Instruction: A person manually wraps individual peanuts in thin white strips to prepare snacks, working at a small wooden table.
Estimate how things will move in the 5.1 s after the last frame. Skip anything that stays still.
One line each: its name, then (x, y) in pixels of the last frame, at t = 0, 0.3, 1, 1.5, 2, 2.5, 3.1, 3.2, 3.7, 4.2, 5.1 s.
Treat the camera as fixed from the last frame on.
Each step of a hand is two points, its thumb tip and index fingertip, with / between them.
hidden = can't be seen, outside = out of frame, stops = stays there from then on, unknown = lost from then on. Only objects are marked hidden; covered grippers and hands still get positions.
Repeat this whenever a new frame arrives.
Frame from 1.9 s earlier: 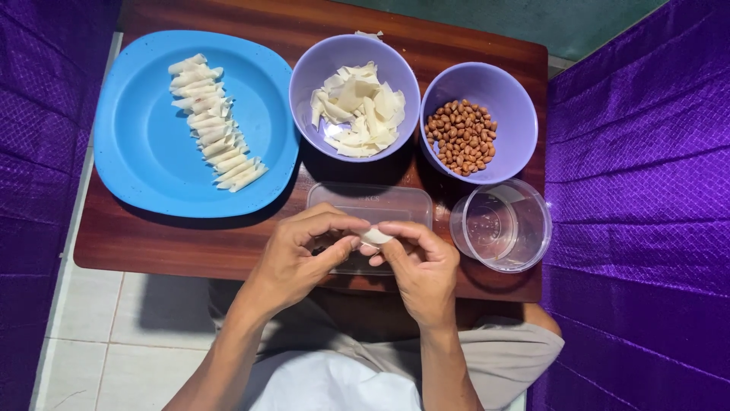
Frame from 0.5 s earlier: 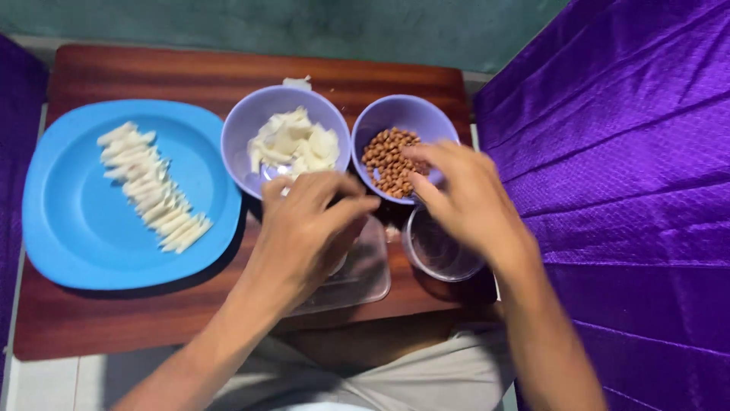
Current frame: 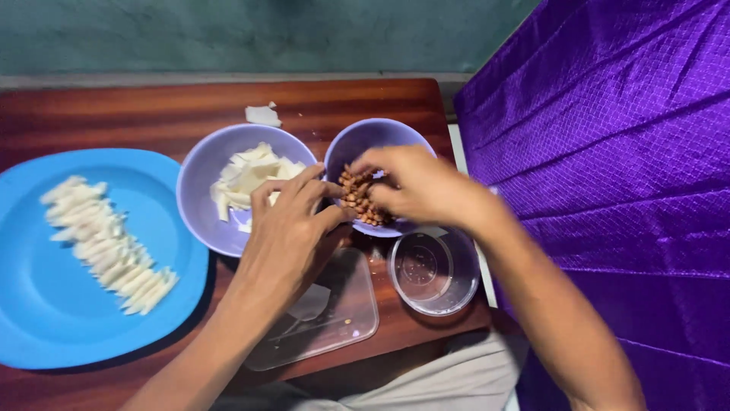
left hand: (345, 236)/(351, 216) (343, 235)/(352, 218) (342, 240)/(352, 223) (322, 332)/(334, 307) (306, 343)/(306, 337) (305, 340)/(305, 331) (306, 337)/(304, 335) (306, 334)/(303, 333) (299, 341)/(299, 335) (300, 333)/(301, 329) (298, 324)/(299, 319)
right hand: (379, 193)/(356, 171) (424, 169)/(412, 155) (399, 188)/(396, 188) (363, 330)/(341, 311) (317, 336)/(309, 335) (314, 336)/(305, 331) (311, 337)/(306, 334) (311, 337)/(307, 332) (310, 334)/(309, 332) (308, 329)/(304, 329) (305, 324)/(305, 321)

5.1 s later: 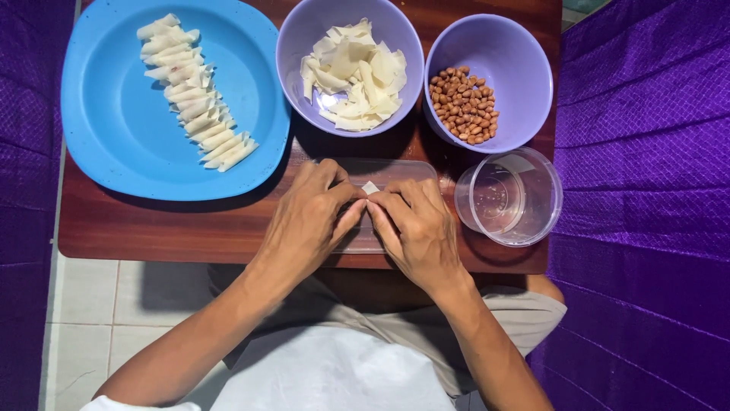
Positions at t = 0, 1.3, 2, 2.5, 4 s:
thin white wrapper strip: (370, 190) (391, 212) (373, 202) stops
left hand: (361, 203)/(360, 202) (384, 221)/(391, 198) (372, 214)/(371, 195) (369, 213)/(367, 200) (364, 213)/(362, 211)
right hand: (370, 202)/(369, 201) (396, 204)/(378, 218) (364, 224)/(366, 209) (371, 225)/(374, 222) (367, 219)/(367, 203)

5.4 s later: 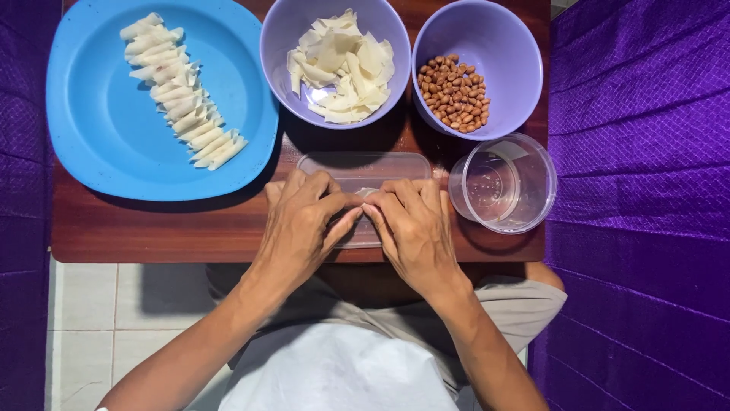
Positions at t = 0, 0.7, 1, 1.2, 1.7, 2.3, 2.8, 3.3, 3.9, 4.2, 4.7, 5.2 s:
thin white wrapper strip: (366, 195) (362, 190) (362, 190) (361, 191) (358, 189) (356, 189) (355, 189) (352, 193) (374, 215) (374, 219) (400, 212) (443, 221)
left hand: (359, 210)/(362, 206) (358, 210)/(354, 208) (358, 210)/(354, 205) (359, 212)/(353, 201) (359, 207)/(356, 201) (357, 202)/(352, 200) (355, 201)/(352, 197) (343, 199)/(343, 194) (369, 227)/(373, 201) (370, 234)/(377, 215) (403, 225)/(403, 225) (450, 231)/(446, 228)
right hand: (365, 206)/(367, 206) (364, 206)/(372, 207) (363, 210)/(364, 207) (367, 206)/(365, 202) (365, 200)/(365, 197) (362, 194)/(365, 195) (360, 196)/(362, 195) (358, 194)/(359, 191) (379, 212)/(365, 232) (376, 214)/(365, 226) (513, 234)/(496, 220) (489, 245)/(488, 229)

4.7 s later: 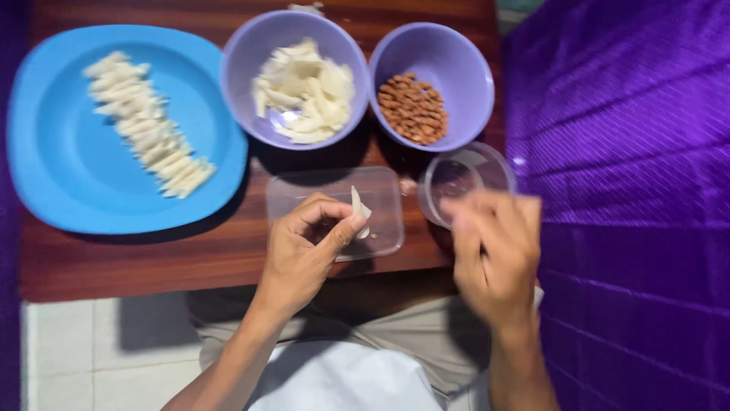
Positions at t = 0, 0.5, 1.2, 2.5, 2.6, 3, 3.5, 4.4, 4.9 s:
thin white wrapper strip: (359, 212) (400, 217) (410, 232) (386, 217) (383, 218) (364, 219) (216, 209) (141, 185) hidden
left hand: (360, 224)/(361, 224) (404, 224)/(402, 222) (414, 231)/(418, 239) (389, 230)/(384, 228) (388, 233)/(387, 215) (371, 234)/(367, 223) (211, 239)/(202, 221) (92, 179)/(98, 169) (171, 154)/(179, 141)
right hand: (459, 218)/(442, 208) (439, 231)/(436, 217) (437, 236)/(443, 236) (395, 245)/(437, 228) (396, 242)/(437, 225) (385, 242)/(415, 220) (229, 229)/(224, 163) (174, 154)/(116, 121) (269, 98)/(249, 67)

